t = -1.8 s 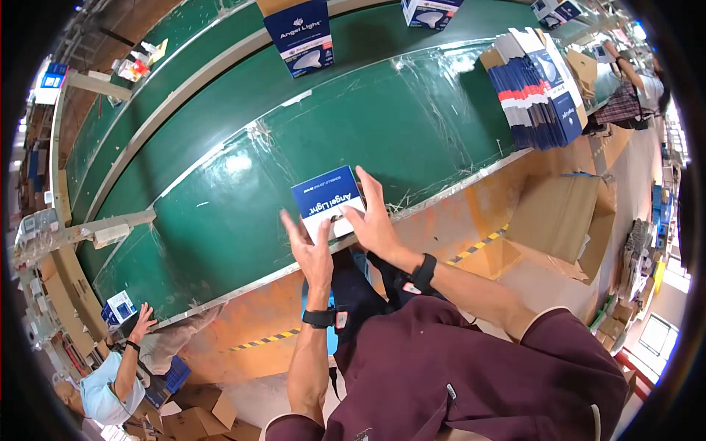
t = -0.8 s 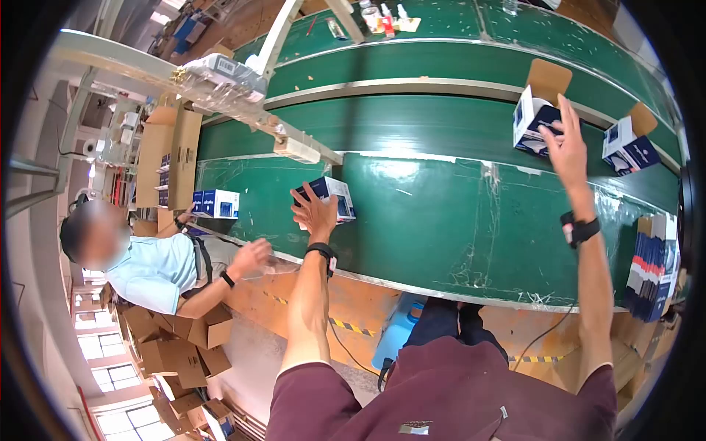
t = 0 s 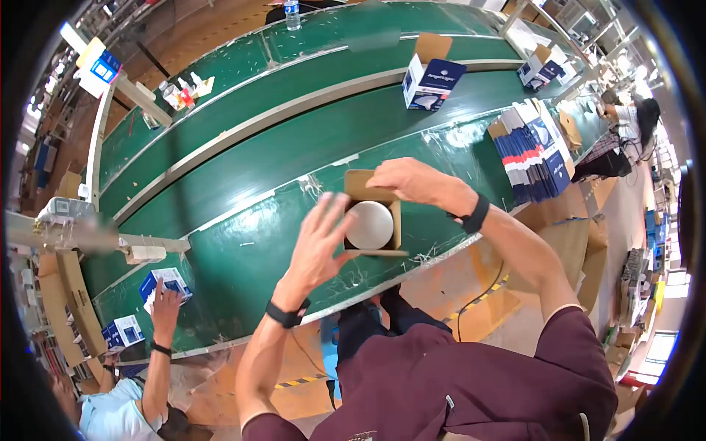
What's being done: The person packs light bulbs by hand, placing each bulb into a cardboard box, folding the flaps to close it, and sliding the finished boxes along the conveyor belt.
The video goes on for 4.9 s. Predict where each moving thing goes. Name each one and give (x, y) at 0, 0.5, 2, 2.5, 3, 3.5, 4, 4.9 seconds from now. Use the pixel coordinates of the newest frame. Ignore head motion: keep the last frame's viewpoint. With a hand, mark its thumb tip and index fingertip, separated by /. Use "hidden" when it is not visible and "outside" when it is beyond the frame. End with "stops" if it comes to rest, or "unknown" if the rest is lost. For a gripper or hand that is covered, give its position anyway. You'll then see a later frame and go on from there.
blue and white light bulb box: (372, 224) (364, 221) (376, 213) (369, 206) (376, 210) (381, 224) (385, 228) (381, 220)
left hand: (346, 257)/(341, 210) (385, 211)/(387, 223) (394, 250)/(385, 209) (384, 250)/(385, 230) (392, 248)/(390, 245) (386, 257)/(396, 234) (388, 252)/(393, 227) (380, 243)/(369, 229)
right hand: (382, 189)/(372, 184) (404, 233)/(406, 218) (391, 217)/(390, 193) (395, 238)/(394, 228) (409, 242)/(411, 233) (398, 225)/(396, 194) (401, 231)/(378, 206) (413, 246)/(403, 226)

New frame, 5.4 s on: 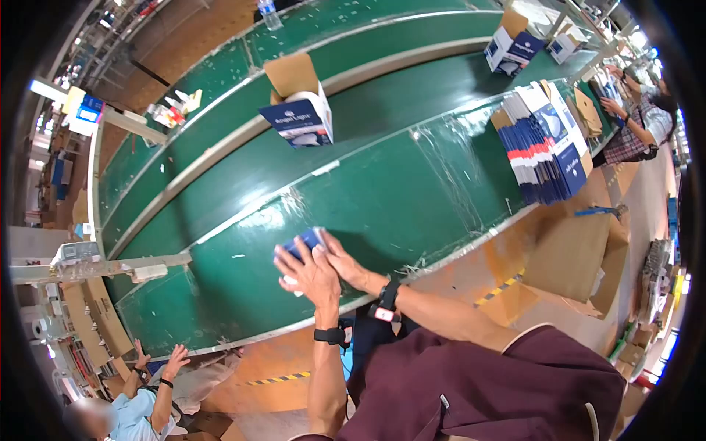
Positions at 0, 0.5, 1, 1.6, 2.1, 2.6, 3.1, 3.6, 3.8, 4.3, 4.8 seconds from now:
blue and white light bulb box: (304, 254) (203, 292) (140, 331) stops
blue and white light bulb box: (301, 117) (254, 129) (295, 229) (340, 267) (338, 273) (345, 275) (358, 258) (398, 258) (403, 265) (351, 239) (321, 235)
left hand: (317, 252)/(290, 241) (197, 287)/(175, 290) (305, 260)/(286, 216) (330, 222)/(345, 232) (333, 236)/(343, 234) (326, 239)/(330, 231) (349, 263)/(337, 232) (344, 264)/(343, 254) (341, 266)/(341, 254) (339, 267)/(350, 252) (343, 264)/(349, 240)
right hand: (323, 242)/(323, 228) (262, 119)/(278, 102) (328, 178)/(324, 174) (355, 242)/(353, 229) (361, 253)/(337, 224) (353, 243)/(343, 224) (339, 261)/(349, 234) (356, 255)/(360, 256) (353, 258)/(356, 255) (357, 241)/(368, 206) (351, 250)/(338, 225)

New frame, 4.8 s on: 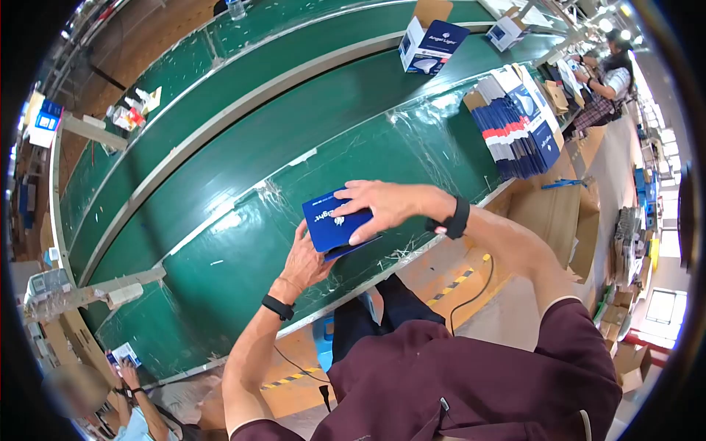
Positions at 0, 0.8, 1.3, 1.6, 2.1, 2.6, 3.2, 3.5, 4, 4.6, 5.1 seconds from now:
blue and white light bulb box: (339, 222) (334, 227) (198, 302) (136, 351) stops
blue and white light bulb box: (431, 45) (431, 45) (431, 45) (398, 53) (340, 137) (365, 215) (362, 235) (356, 236) (353, 242) (362, 248) (358, 239)
left hand: (337, 255)/(342, 229) (334, 262)/(331, 235) (202, 337)/(196, 328) (176, 363)/(170, 364) (299, 226)/(284, 180) (353, 229)/(350, 222) (348, 226)/(352, 224) (348, 223)/(350, 223) (352, 257)/(338, 223) (346, 260)/(341, 258) (357, 266)/(360, 248)
right hand: (353, 238)/(334, 214) (377, 248)/(359, 242) (335, 142)/(333, 121) (399, 25)/(415, 30) (398, 124)/(393, 119) (373, 233)/(367, 215) (374, 240)/(366, 198) (366, 232)/(366, 197) (350, 241)/(344, 203) (374, 249)/(372, 240) (359, 221)/(354, 189)

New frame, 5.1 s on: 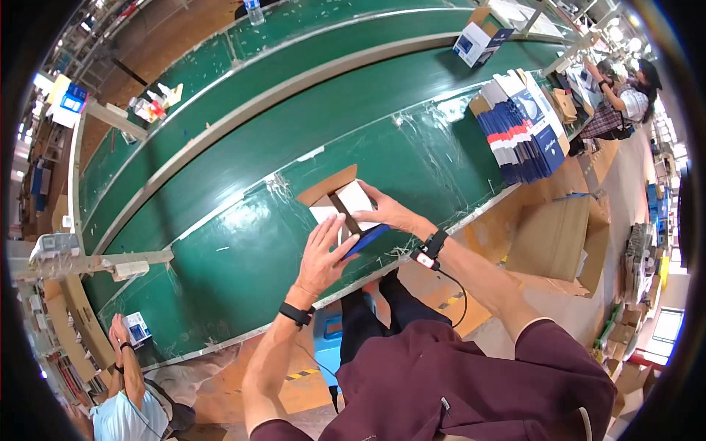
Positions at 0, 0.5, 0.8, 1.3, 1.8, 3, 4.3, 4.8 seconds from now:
blue and white light bulb box: (345, 216) (343, 218) (344, 214) (344, 219) (188, 296) (142, 332) stops
blue and white light bulb box: (479, 42) (479, 42) (479, 42) (479, 42) (479, 42) (435, 64) (404, 187) (399, 195)
left hand: (352, 255)/(355, 236) (351, 251)/(356, 224) (346, 247)/(333, 221) (348, 253)/(341, 229) (190, 326)/(180, 320) (389, 175)/(370, 151) (407, 187)/(408, 189) (413, 195)/(412, 201)
right hand: (356, 211)/(355, 183) (354, 223)/(332, 203) (363, 234)/(346, 225) (372, 247)/(359, 231) (308, 260)/(295, 239) (470, 66)/(463, 65) (422, 194)/(428, 156) (426, 208)/(435, 174)

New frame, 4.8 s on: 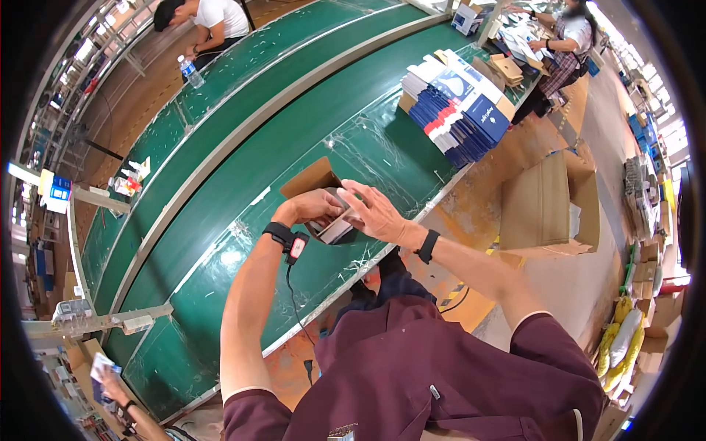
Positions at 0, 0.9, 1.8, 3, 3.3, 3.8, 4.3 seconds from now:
blue and white light bulb box: (329, 214) (325, 210) (321, 212) (310, 214) (309, 213) (313, 219) (310, 220)
left hand: (342, 211)/(344, 216) (228, 189)/(228, 180) (334, 241)/(329, 240) (324, 246)/(320, 222) (323, 245)/(312, 223) (326, 251)/(311, 226) (308, 238)/(293, 234)
right hand: (351, 220)/(338, 189) (338, 205)/(327, 182) (352, 232)/(347, 224) (328, 226)/(305, 205) (330, 223)/(307, 213) (356, 232)/(335, 230) (321, 220)/(326, 195)

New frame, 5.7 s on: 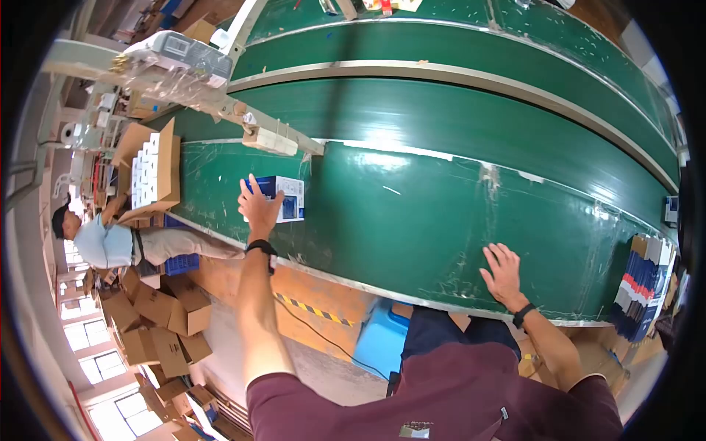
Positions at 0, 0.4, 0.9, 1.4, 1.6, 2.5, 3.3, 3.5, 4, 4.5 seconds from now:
blue and white light bulb box: (277, 200) (254, 168) (281, 195) (281, 195) (281, 195) (281, 195) (281, 195) (281, 195) (281, 195) hidden
blue and white light bulb box: (671, 209) (671, 209) (671, 209) (671, 209) (671, 209) (669, 206) (614, 250) (622, 266) (606, 251) (605, 261)
left hand: (282, 195)/(249, 176) (256, 165)/(234, 143) (319, 190)/(292, 174) (569, 345)/(585, 329) (612, 345)/(625, 328) unknown
right hand: (485, 271)/(488, 250) (481, 271)/(484, 248) (498, 325)/(505, 315) (488, 415)/(483, 414) (493, 416)/(487, 414) (591, 371)/(588, 370) (613, 352)/(626, 333) (629, 313)/(645, 299) (641, 260)/(639, 256) (629, 305)/(636, 301)

